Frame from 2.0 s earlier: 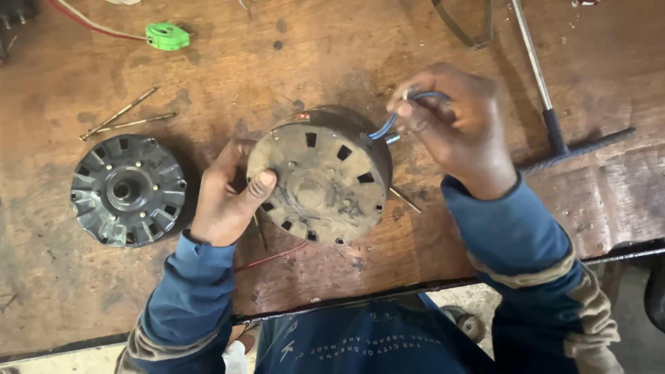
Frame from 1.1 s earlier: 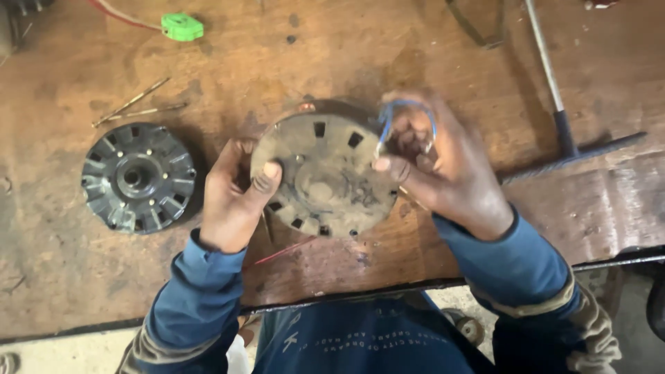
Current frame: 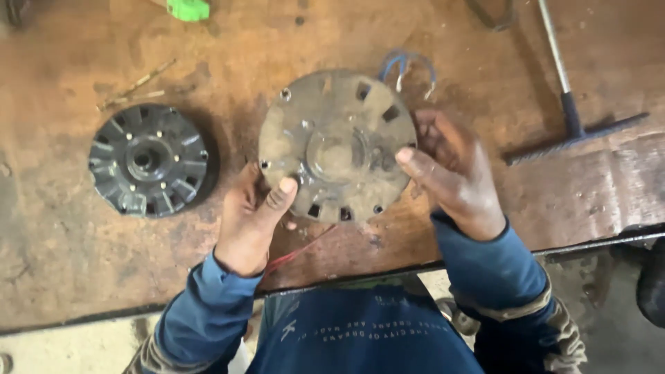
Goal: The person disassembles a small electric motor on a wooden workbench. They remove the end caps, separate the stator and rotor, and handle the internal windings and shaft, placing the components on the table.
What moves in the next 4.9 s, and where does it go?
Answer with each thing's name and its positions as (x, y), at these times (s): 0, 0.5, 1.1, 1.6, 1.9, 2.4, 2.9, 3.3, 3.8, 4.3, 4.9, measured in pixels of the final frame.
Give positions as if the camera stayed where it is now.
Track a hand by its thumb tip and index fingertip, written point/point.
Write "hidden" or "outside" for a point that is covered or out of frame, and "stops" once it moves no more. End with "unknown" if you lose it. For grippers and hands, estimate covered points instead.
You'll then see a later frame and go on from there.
dusty metal motor end cap: (338, 145) (322, 153) (331, 116) (387, 73) (400, 46) (397, 39) (391, 64) (301, 104) (313, 115) (304, 111) (298, 120)
copper-wound stator with red and blue wires: (338, 124) (338, 124) (338, 124) (338, 124) (338, 124) (338, 124) (338, 124) (338, 124) hidden hidden (344, 185)
left hand: (288, 183)/(290, 168) (274, 180)/(288, 180) (251, 149)/(271, 169) (302, 85)/(313, 98) (341, 54)/(342, 48) (338, 36)/(328, 52) (372, 85)/(353, 75) (260, 166)/(246, 154) (238, 146)/(276, 135) (230, 166)/(252, 139) (337, 200)/(341, 184)
right hand: (404, 153)/(401, 123) (384, 158)/(392, 112) (406, 99)/(400, 59) (479, 60)/(481, 24) (473, 125)/(516, 68) (463, 77)/(457, 68) (466, 146)/(455, 121) (429, 120)/(421, 91) (372, 148)/(385, 61) (343, 207)/(325, 137) (317, 191)/(315, 136)

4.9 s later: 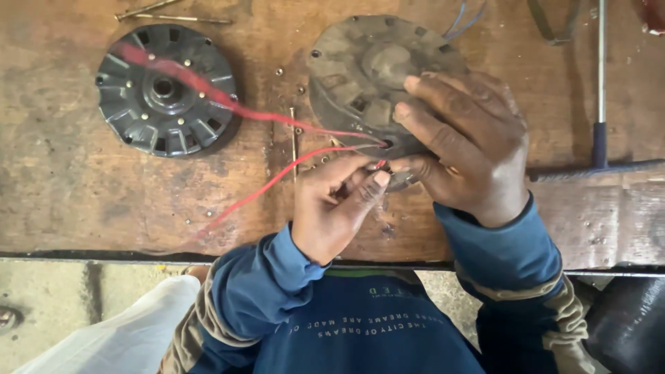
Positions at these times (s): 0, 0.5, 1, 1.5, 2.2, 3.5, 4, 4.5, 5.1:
dusty metal motor end cap: (387, 83) (381, 99) (391, 89) (412, 90) (364, 16) (464, 26) (406, 44) (389, 71) outside
copper-wound stator with red and blue wires: (395, 166) (388, 170) (387, 156) (409, 149) (415, 146) (431, 159) (431, 159) (384, 163) (388, 167)
left hand: (385, 181)/(388, 166) (383, 179)/(381, 175) (358, 141)/(344, 86) (374, 152)/(362, 101) (326, 22)/outside (469, 47)/outside (398, 110)/(396, 91) (375, 86)/(378, 70) (400, 77)/(394, 86)
right hand: (383, 166)/(401, 106) (389, 167)/(408, 111) (399, 130)/(428, 70) (390, 156)/(403, 143) (416, 208)/(429, 192) (443, 94)/(444, 42) (456, 60)/(468, 32) (420, 66)/(460, 34) (518, 47)/outside

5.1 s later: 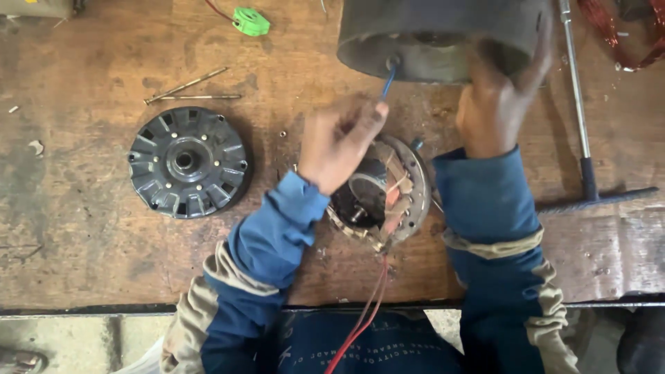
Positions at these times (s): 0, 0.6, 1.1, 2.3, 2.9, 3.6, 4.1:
dusty metal motor end cap: (436, 36) (414, 52) (476, 43) (525, 92) stops
copper-wound stator with red and blue wires: (378, 192) (377, 193) (376, 179) (384, 190) (379, 172) (342, 161) (381, 179)
rotor with steel shaft: (367, 197) (367, 197) (367, 197) (370, 199) (367, 177) (375, 171) (415, 187)
left hand: (382, 113)/(379, 121) (397, 84)/(405, 101) (363, 96)/(368, 77) (375, 164)/(381, 124) (363, 136)/(371, 122) (319, 145)/(340, 117) (346, 166)/(369, 149)
right hand: (490, 78)/(471, 30) (474, 55)/(527, 13) (550, 11)/(560, 16) (426, 187)/(427, 173) (423, 186)/(417, 170) (531, 130)/(461, 103) (425, 166)/(387, 118)

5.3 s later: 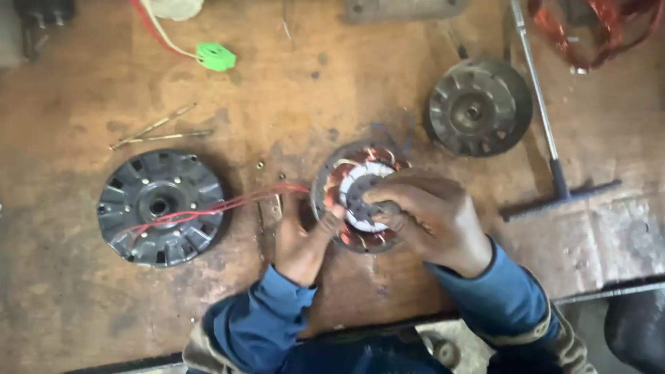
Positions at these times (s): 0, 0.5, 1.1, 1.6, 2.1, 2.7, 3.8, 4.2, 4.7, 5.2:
copper-wound stator with red and blue wires: (364, 196) (363, 187) (362, 183) (363, 181) (367, 184) (364, 184) stops
rotor with steel shaft: (367, 196) (369, 187) (364, 182) (370, 181) (371, 182) (372, 182) (370, 184) (368, 184) stops
left hand: (339, 208)/(322, 178) (334, 199)/(319, 177) (328, 195)/(304, 171) (391, 187)/(384, 165) (381, 192)/(374, 173) (378, 193)/(368, 171) (326, 162)/(327, 142) stops
right hand: (381, 213)/(377, 195) (386, 195)/(384, 178) (372, 191)/(371, 164) (414, 169)/(402, 143) (401, 180)/(402, 142) (401, 179)/(397, 152) (365, 199)/(365, 177) (387, 209)/(361, 199) (376, 187)/(362, 168) (366, 182)/(348, 147)

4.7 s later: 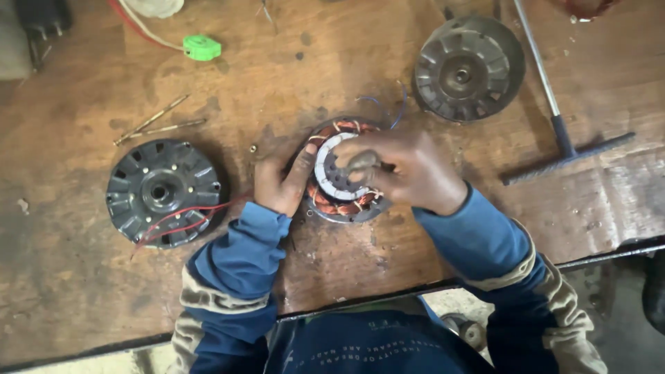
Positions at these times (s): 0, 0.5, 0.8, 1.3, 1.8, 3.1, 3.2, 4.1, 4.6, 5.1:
copper-wound stator with red and blue wires: (348, 170) (350, 169) (352, 169) (354, 167) (356, 166) (355, 169) (354, 169) (355, 167) (389, 139) (415, 168)
rotor with steel shaft: (347, 166) (344, 167) (347, 165) (349, 163) (352, 163) (347, 167) (348, 167) (359, 170) (377, 119) (415, 170)
left hand: (310, 148)/(308, 132) (313, 146)/(311, 130) (311, 148)/(309, 129) (317, 150)/(314, 128) (316, 152)/(313, 131) (328, 154)/(316, 128) (328, 155)/(315, 126) (326, 148)/(317, 125) (365, 194)/(399, 172) (367, 214)/(430, 249)
right hand: (359, 167)/(341, 150) (346, 163)/(322, 130) (351, 159)/(340, 127) (341, 161)/(329, 120) (361, 147)/(354, 118) (352, 167)/(349, 143) (351, 166)/(347, 139) (419, 164)/(401, 155) (490, 103)/(439, 100) (535, 96)/(460, 81)

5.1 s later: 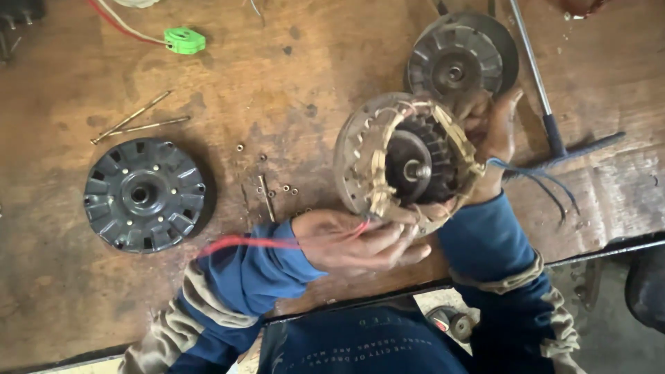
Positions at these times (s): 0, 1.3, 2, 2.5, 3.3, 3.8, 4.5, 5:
copper-wound stator with red and blue wires: (407, 164) (381, 156) (377, 158) (372, 157) (379, 161) (340, 168) (347, 169) (348, 188)
rotor with steel shaft: (407, 166) (378, 156) (374, 156) (369, 160) (365, 147) (337, 178) (348, 141) (351, 187)
left hand: (358, 211)/(421, 246) (308, 156)/(314, 146) (307, 156)/(312, 151) (298, 155)/(311, 147) (328, 196)/(317, 155) (273, 154)/(282, 130) (282, 179)/(293, 158) (321, 188)/(310, 159)
right hand: (528, 93)/(453, 76) (443, 98)/(447, 96) (435, 102)/(434, 101) (433, 100)/(429, 99) (470, 65)/(406, 37) (401, 156)/(369, 85) (360, 212)/(345, 204) (376, 249)/(373, 213)

